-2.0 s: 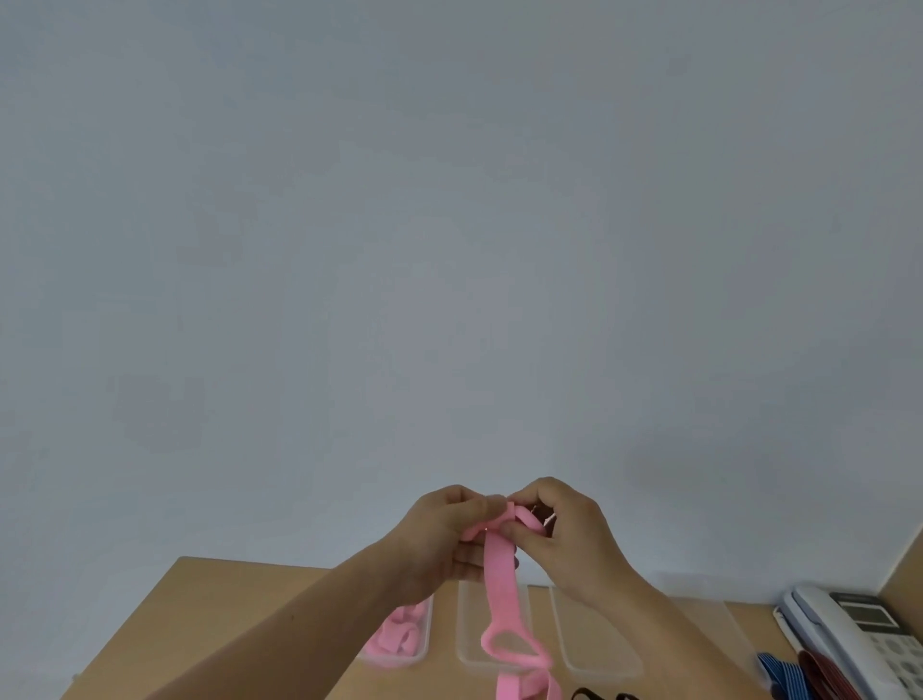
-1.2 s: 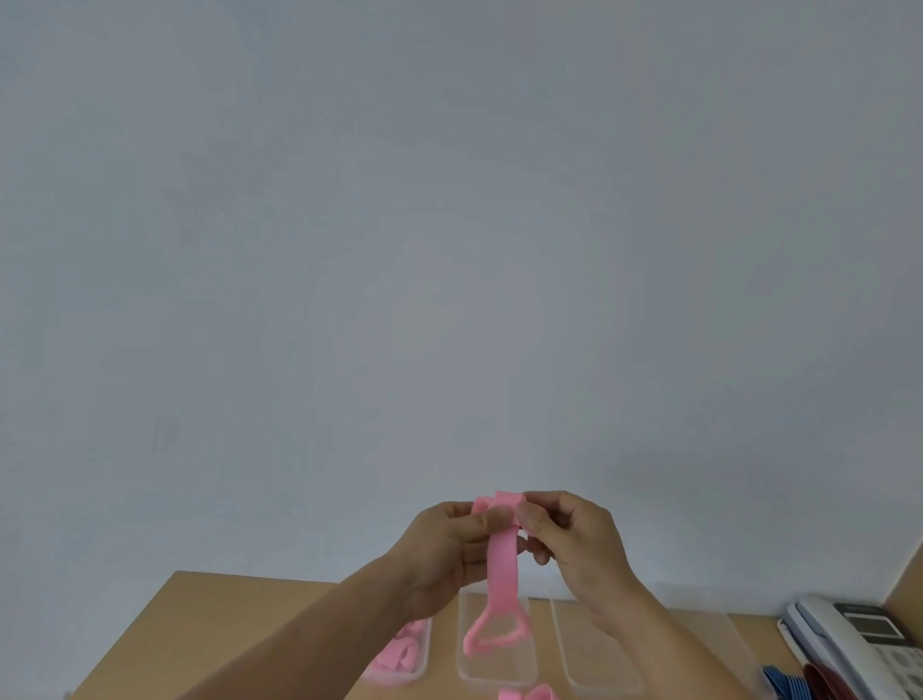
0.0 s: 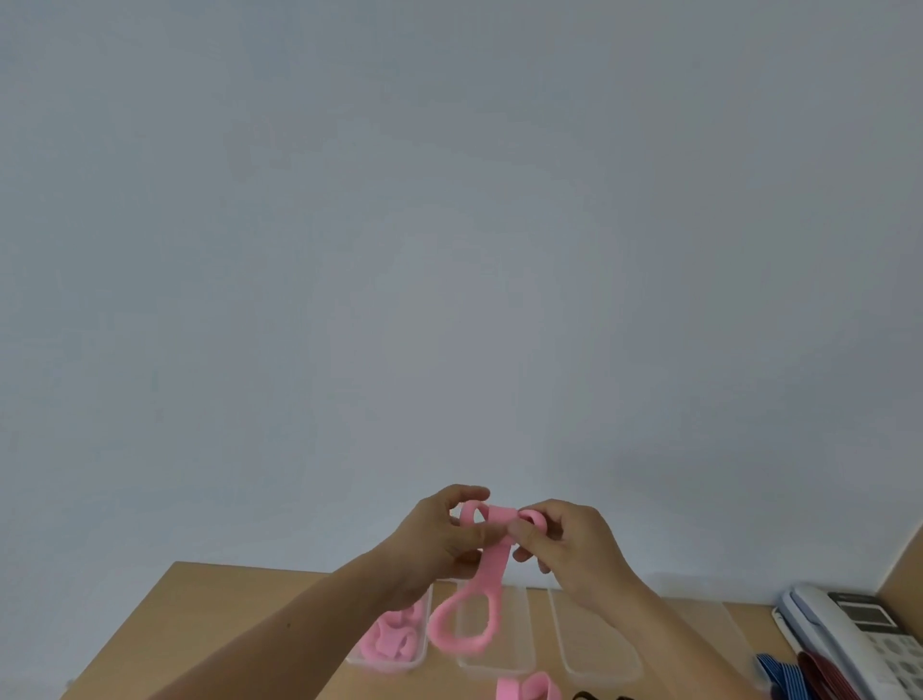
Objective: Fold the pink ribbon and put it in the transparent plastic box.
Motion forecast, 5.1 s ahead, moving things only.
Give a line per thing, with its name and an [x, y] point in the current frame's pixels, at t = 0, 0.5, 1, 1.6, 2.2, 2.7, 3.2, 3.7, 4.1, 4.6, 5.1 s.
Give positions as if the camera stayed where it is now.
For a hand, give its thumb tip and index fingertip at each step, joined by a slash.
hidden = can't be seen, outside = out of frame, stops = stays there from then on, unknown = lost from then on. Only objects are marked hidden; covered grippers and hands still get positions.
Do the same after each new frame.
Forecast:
pink ribbon with loop handles: [490, 556] [508, 563] [505, 564] [506, 553] [495, 544] [498, 539] [498, 540] [498, 538] [505, 539] [484, 545] [482, 585]
left hand: [507, 526]/[494, 504] [503, 526]/[521, 541] [509, 548]/[501, 520] [512, 547]/[512, 545] [496, 537]/[492, 527] [496, 562]/[492, 511] [496, 510]/[507, 534] [497, 514]/[481, 520] [482, 520]/[476, 528] [465, 532]/[456, 537] [464, 575]/[460, 566]
right hand: [510, 525]/[512, 527] [508, 541]/[512, 521] [513, 524]/[515, 521] [509, 525]/[510, 523] [498, 555]/[503, 519] [501, 550]/[508, 524] [508, 557]/[506, 517] [494, 543]/[501, 516] [506, 534]/[513, 527] [491, 538]/[493, 537] [487, 576]/[490, 574]

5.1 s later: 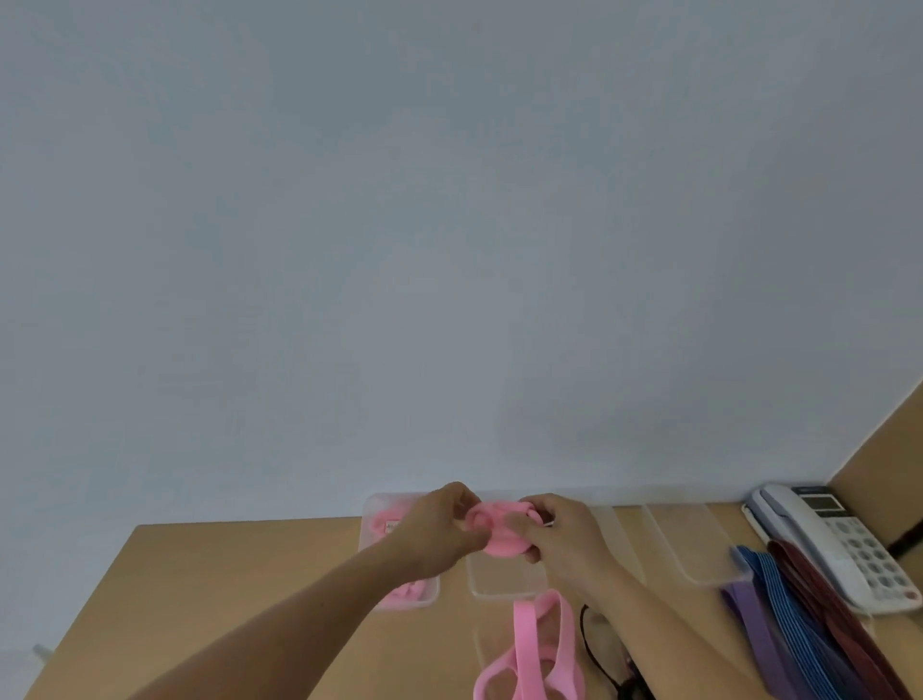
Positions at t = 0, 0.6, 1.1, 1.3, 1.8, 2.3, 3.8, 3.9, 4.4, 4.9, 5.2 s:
pink ribbon with loop handles: [526, 649] [526, 649] [526, 649] [526, 649] [526, 649] [526, 649] [549, 666] [554, 669] [550, 678] [563, 672] [556, 683]
left hand: [487, 520]/[478, 510] [489, 502]/[493, 491] [483, 542]/[483, 534] [480, 533]/[479, 537] [484, 540]/[484, 522] [484, 538]/[491, 521] [528, 582]/[537, 581] [531, 580]/[539, 581] [535, 598]/[547, 596] [554, 605]/[571, 606] [564, 603]/[560, 606]
right hand: [509, 517]/[512, 514] [508, 510]/[504, 503] [505, 536]/[514, 536] [508, 548]/[519, 530] [510, 546]/[515, 526] [511, 545]/[512, 546] [572, 550]/[567, 574] [572, 551]/[574, 589] [557, 597]/[549, 582] [572, 601]/[584, 573] [588, 604]/[587, 573]

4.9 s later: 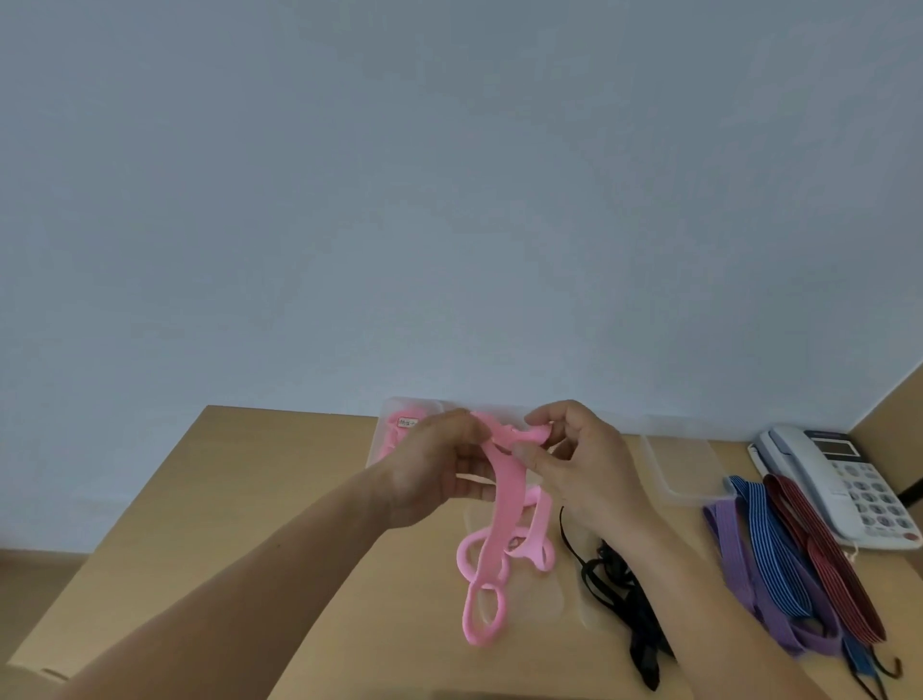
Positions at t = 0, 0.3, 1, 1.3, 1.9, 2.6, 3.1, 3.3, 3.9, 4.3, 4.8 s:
pink ribbon with loop handles: [506, 505] [497, 508] [499, 517] [504, 513] [503, 500] [501, 492] [507, 506] [511, 504] [510, 507] [521, 475] [500, 496]
left hand: [492, 438]/[511, 446] [504, 441]/[502, 447] [516, 447]/[511, 461] [520, 464]/[507, 448] [521, 447]/[511, 448] [517, 447]/[513, 431] [525, 458]/[514, 449] [528, 464]/[522, 454] [523, 469]/[514, 438] [528, 462]/[516, 456] [516, 452]/[507, 439]
right hand: [515, 447]/[527, 425] [523, 445]/[528, 423] [534, 470]/[523, 467] [532, 484]/[526, 461] [523, 452]/[528, 442] [536, 435]/[535, 422] [534, 452]/[537, 445] [534, 459]/[539, 447] [542, 468]/[535, 431] [539, 450]/[541, 443] [532, 467]/[527, 435]

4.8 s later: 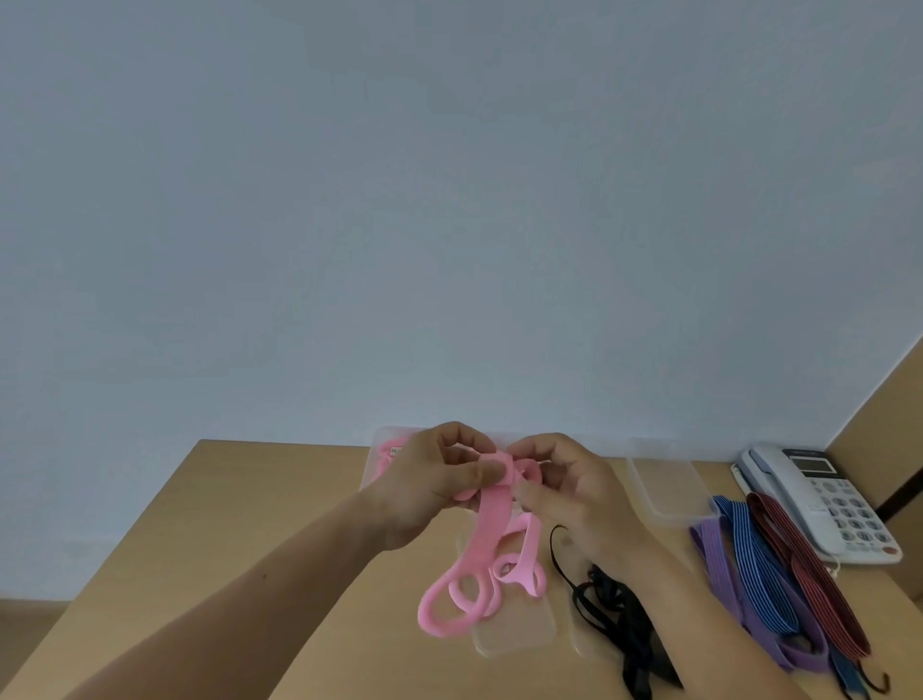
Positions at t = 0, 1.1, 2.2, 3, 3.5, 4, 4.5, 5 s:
pink ribbon with loop handles: [490, 522] [501, 517] [495, 511] [486, 499] [486, 482] [488, 476] [493, 474] [487, 466]
left hand: [499, 473]/[491, 461] [507, 477]/[509, 470] [499, 465]/[494, 467] [483, 499]/[501, 489] [489, 491]/[479, 462] [492, 491]/[497, 485] [485, 450]/[504, 467] [467, 451]/[478, 452]
right hand: [514, 486]/[509, 456] [511, 489]/[512, 456] [496, 478]/[498, 450] [489, 484]/[493, 456] [490, 499]/[493, 456] [498, 474]/[503, 452] [490, 478]/[502, 443] [493, 455]/[491, 441]

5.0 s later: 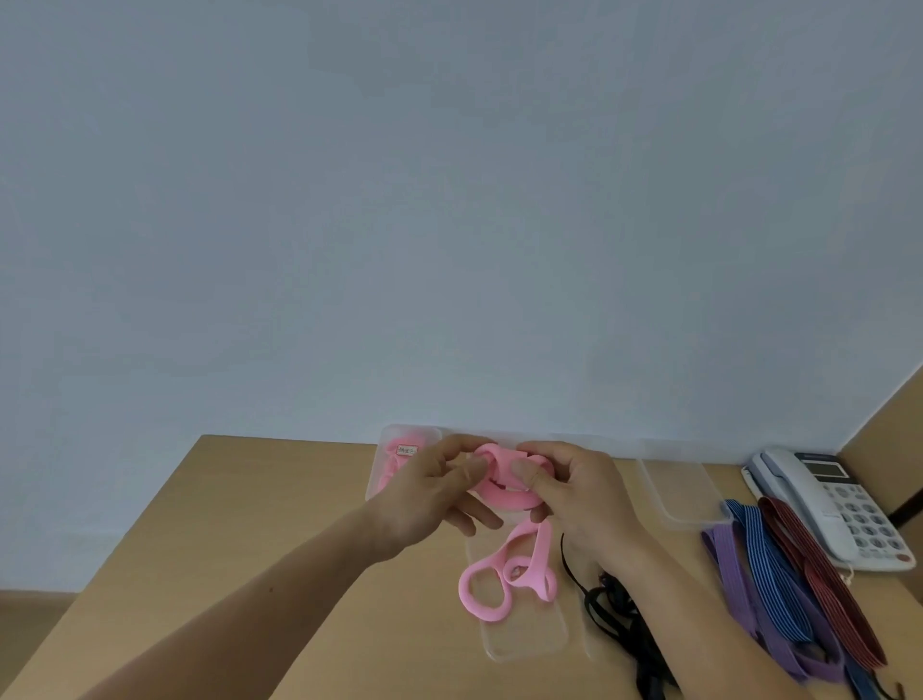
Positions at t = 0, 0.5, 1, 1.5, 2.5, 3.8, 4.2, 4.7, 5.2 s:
pink ribbon with loop handles: [509, 475] [484, 477] [479, 501] [503, 471] [495, 482] [493, 476] [493, 476] hidden hidden
pink ribbon with loop handles: [509, 570] [509, 570] [509, 570] [509, 570] [509, 570] [508, 566] [511, 567] [504, 531] [502, 516]
left hand: [487, 457]/[498, 458] [465, 458]/[459, 467] [455, 502]/[462, 474] [489, 461]/[479, 454] [493, 467]/[492, 459] [470, 524]/[476, 500] [483, 543]/[489, 516] [511, 477]/[514, 460] [486, 432]/[499, 466]
right hand: [514, 462]/[512, 448] [487, 453]/[483, 462] [487, 485]/[480, 488] [506, 455]/[505, 462] [502, 494]/[512, 482] [516, 552]/[542, 541] [542, 561]/[544, 542] [537, 476]/[528, 475] [514, 456]/[506, 462]

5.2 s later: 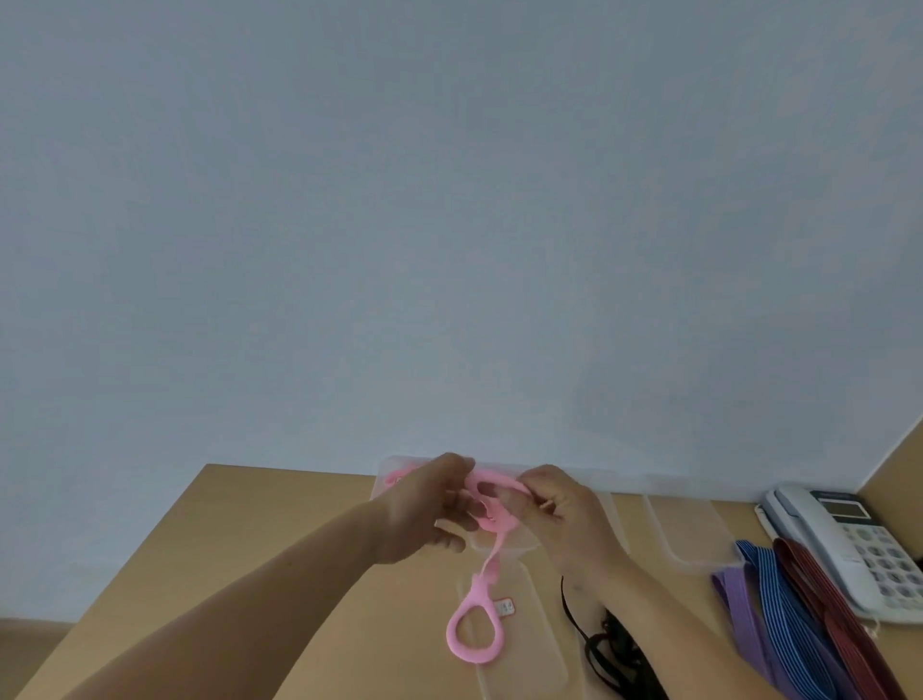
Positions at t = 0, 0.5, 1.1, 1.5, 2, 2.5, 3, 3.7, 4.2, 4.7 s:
pink ribbon with loop handles: [490, 556] [494, 549] [487, 560] [487, 570] [480, 570] [481, 563] [471, 563] [474, 564] [478, 565] [482, 561]
left hand: [474, 468]/[488, 502] [490, 483]/[501, 505] [484, 484]/[490, 490] [483, 492]/[503, 512] [481, 510]/[485, 499] [486, 499]/[490, 516] [471, 495]/[472, 491] [484, 506]/[488, 514] [484, 507]/[476, 493] [488, 505]/[487, 511]
right hand: [501, 493]/[493, 499] [513, 472]/[506, 468] [499, 475]/[496, 495] [486, 500]/[482, 495] [489, 506]/[483, 499] [486, 496]/[482, 494] [485, 513]/[474, 485] [488, 499]/[490, 496] [490, 509]/[493, 475] [492, 504]/[490, 498]

